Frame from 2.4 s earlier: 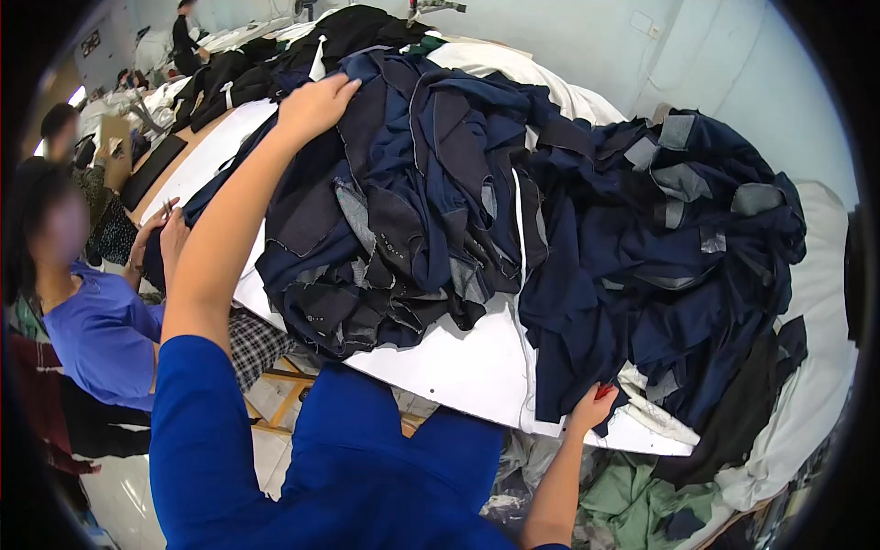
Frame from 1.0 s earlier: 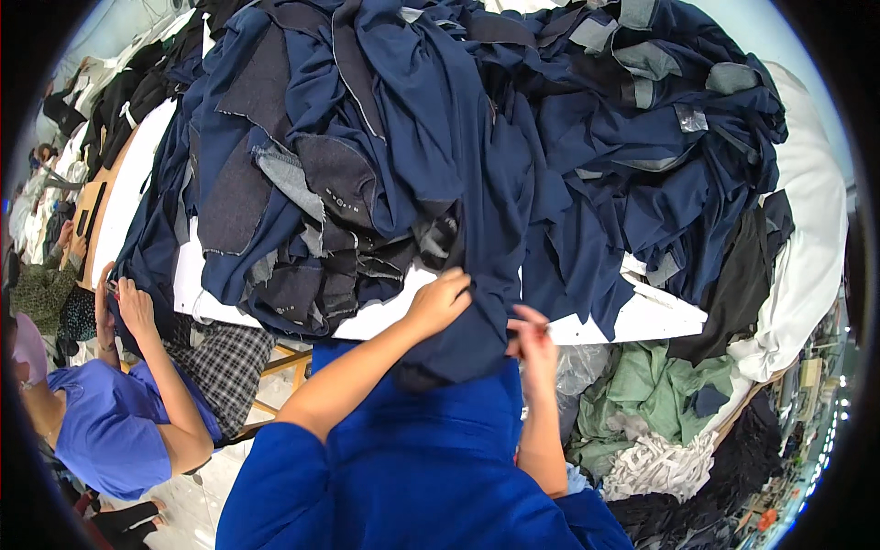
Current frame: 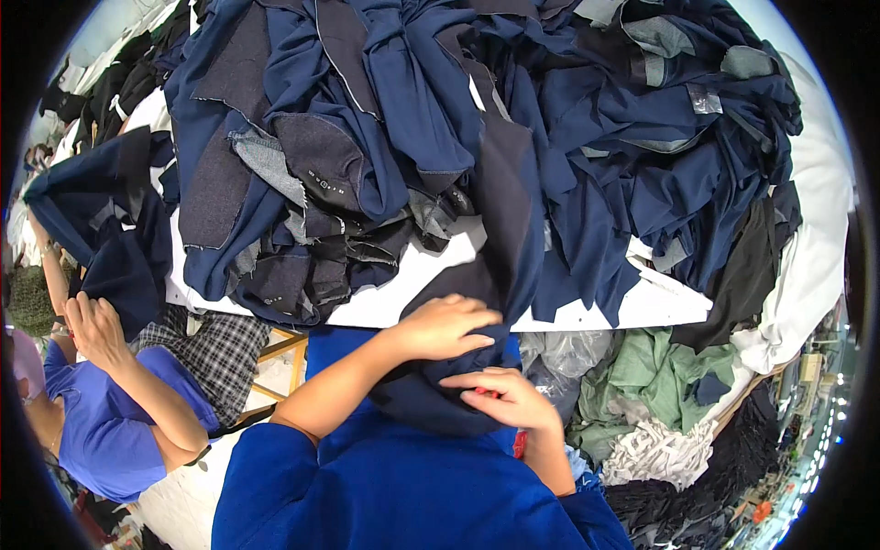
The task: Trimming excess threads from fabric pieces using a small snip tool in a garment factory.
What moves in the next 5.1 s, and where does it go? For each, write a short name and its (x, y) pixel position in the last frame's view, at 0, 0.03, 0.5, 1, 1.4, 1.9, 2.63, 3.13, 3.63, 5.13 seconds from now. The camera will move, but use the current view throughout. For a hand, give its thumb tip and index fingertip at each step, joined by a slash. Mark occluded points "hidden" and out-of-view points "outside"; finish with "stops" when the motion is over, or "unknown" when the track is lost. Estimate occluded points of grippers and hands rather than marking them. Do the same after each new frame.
red-handled thread snips: (485, 393) (492, 390) (492, 291) (526, 359) (559, 325) (561, 336) (569, 325) (527, 348) (522, 346) (551, 354)
navy fabric garment piece: (461, 337) (460, 338) (457, 354) (462, 348) (464, 346) (463, 347) (460, 351) (462, 349) (464, 352) (463, 357)
left hand: (488, 342)/(495, 318) (482, 347)/(486, 330) (447, 356)/(461, 336) (465, 221)/(476, 219) (455, 348)/(463, 337) (484, 327)/(478, 300) (492, 328)/(495, 324) (493, 322)/(498, 314) (498, 336)/(510, 303) (503, 340)/(512, 332)
right hand: (467, 397)/(450, 382) (478, 389)/(462, 372) (484, 289)/(487, 272) (510, 352)/(499, 351) (577, 295)/(556, 284) (544, 321)/(540, 308) (545, 318)/(545, 307) (514, 349)/(518, 331) (508, 355)/(510, 336) (517, 350)/(521, 333)

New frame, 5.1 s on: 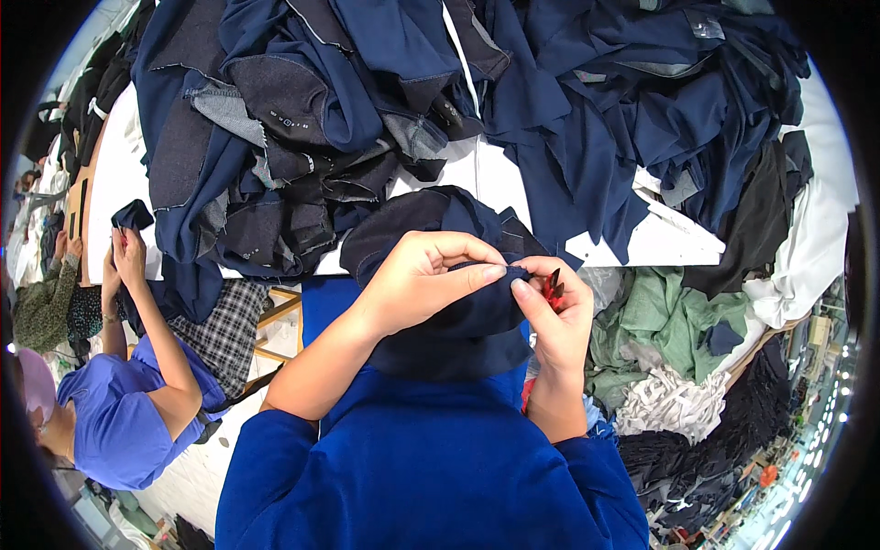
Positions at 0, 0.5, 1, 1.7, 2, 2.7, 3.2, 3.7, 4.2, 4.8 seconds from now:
red-handled thread snips: (551, 289) (549, 287) (550, 280) (531, 286) (531, 286) (528, 286) (526, 286) (531, 284) (552, 278) (565, 253)
right hand: (513, 285)/(517, 266) (508, 286)/(513, 265) (518, 282)/(544, 234) (512, 288)/(535, 262) (513, 286)/(535, 260) unknown

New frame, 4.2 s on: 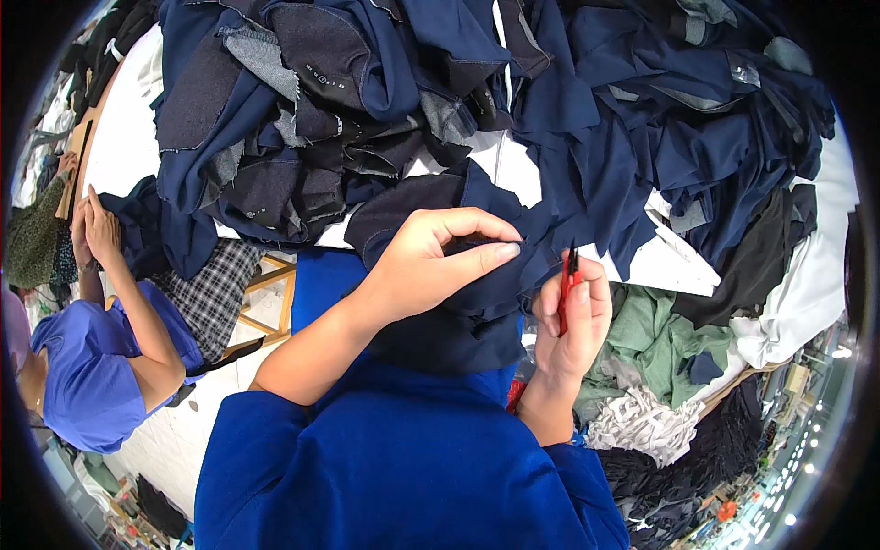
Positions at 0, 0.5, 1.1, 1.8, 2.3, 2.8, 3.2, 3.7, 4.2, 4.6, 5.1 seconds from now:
red-handled thread snips: (568, 282) (586, 260) (566, 283) (545, 283) (543, 280) (549, 280) (546, 282) (545, 285) (546, 285) (549, 288) (559, 282)
left hand: (508, 253)/(517, 242) (514, 274)/(524, 258) (504, 256)/(513, 238) (500, 247)/(521, 235) (496, 251)/(520, 235) (494, 245)/(514, 229) (481, 237)/(509, 235) (475, 237)/(504, 235) (478, 236)/(507, 234) (479, 238)/(508, 234) (486, 253)/(513, 253)
right hand: (577, 286)/(565, 254) (550, 265)/(549, 260) (576, 277)/(586, 226) (519, 279)/(551, 236) (519, 274)/(554, 233) (525, 276)/(554, 239) (523, 281)/(548, 242) (522, 282)/(546, 242) (525, 282)/(547, 242) (525, 283)/(550, 244) (537, 273)/(567, 236)

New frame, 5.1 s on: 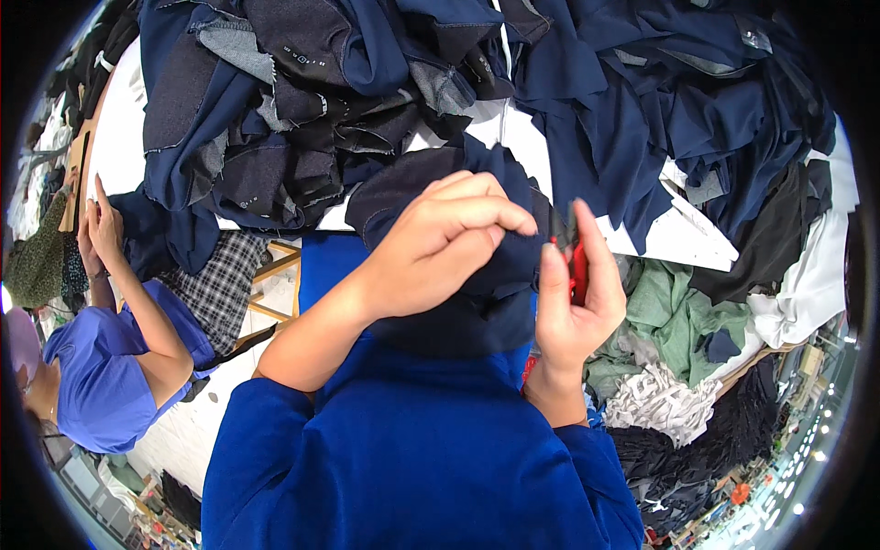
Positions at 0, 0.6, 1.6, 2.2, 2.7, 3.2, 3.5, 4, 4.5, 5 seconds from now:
red-handled thread snips: (571, 258) (560, 268) (560, 267) (564, 269) (565, 265) (597, 225) (569, 254) (583, 245) (594, 245) (590, 289)
left hand: (489, 229)/(519, 228) (479, 218)/(513, 216) (478, 217)/(511, 215) (490, 217)/(520, 224) (496, 225)/(524, 225) (493, 233)/(522, 238) (494, 218)/(524, 217) (519, 254)/(523, 241) (508, 227)/(512, 218) (519, 238)/(533, 242)
right hand: (546, 249)/(578, 208) (535, 263)/(558, 222) (534, 262)/(556, 219) (540, 269)/(562, 225) (535, 260)/(558, 219) (590, 230)/(604, 198) (551, 255)/(577, 207) (544, 232)/(553, 224) (587, 239)/(596, 194) (533, 263)/(560, 231)

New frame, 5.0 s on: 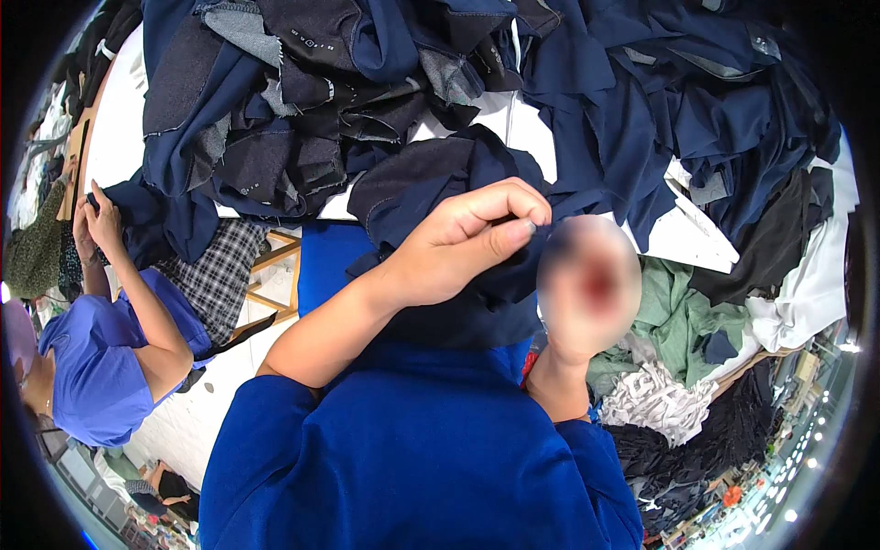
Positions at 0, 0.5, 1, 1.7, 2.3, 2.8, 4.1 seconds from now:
red-handled thread snips: (598, 285) (621, 274) (631, 265) (626, 272) (574, 274) (575, 263) (603, 254)
left hand: (530, 230)/(542, 234) (530, 232)/(539, 232) (530, 224)/(537, 225) (533, 243)/(536, 238) (523, 208)/(534, 204) (526, 219)/(537, 212) (529, 229)/(541, 224)
right hand: (542, 256)/(570, 225) (576, 235)/(582, 217) (592, 244)/(597, 220) (601, 231)/(604, 227) (550, 277)/(571, 243) (546, 260)/(579, 230) (578, 272)/(605, 211)

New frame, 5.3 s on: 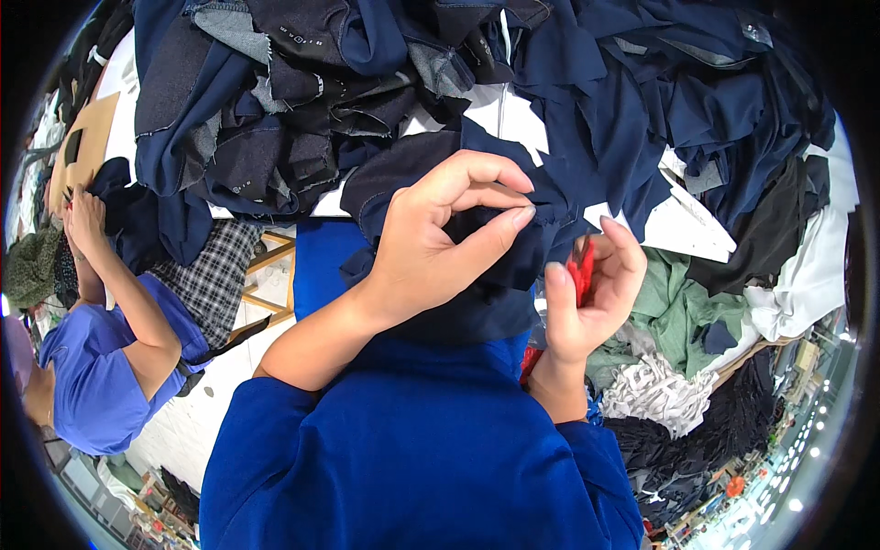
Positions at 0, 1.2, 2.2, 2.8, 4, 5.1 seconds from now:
red-handled thread snips: (579, 267) (553, 246) (503, 186) (501, 181) (501, 181) hidden
navy fabric garment piece: (467, 247) (456, 239) (450, 220) (445, 212) (444, 210) (442, 204)
left hand: (518, 218)/(520, 185) (510, 203)/(512, 165) (480, 152)/(484, 142) (477, 146)/(480, 137) (477, 145)/(480, 136) (465, 135)/(470, 125)
right hand: (543, 263)/(593, 227) (525, 248)/(557, 214) (495, 178)/(505, 172) stops

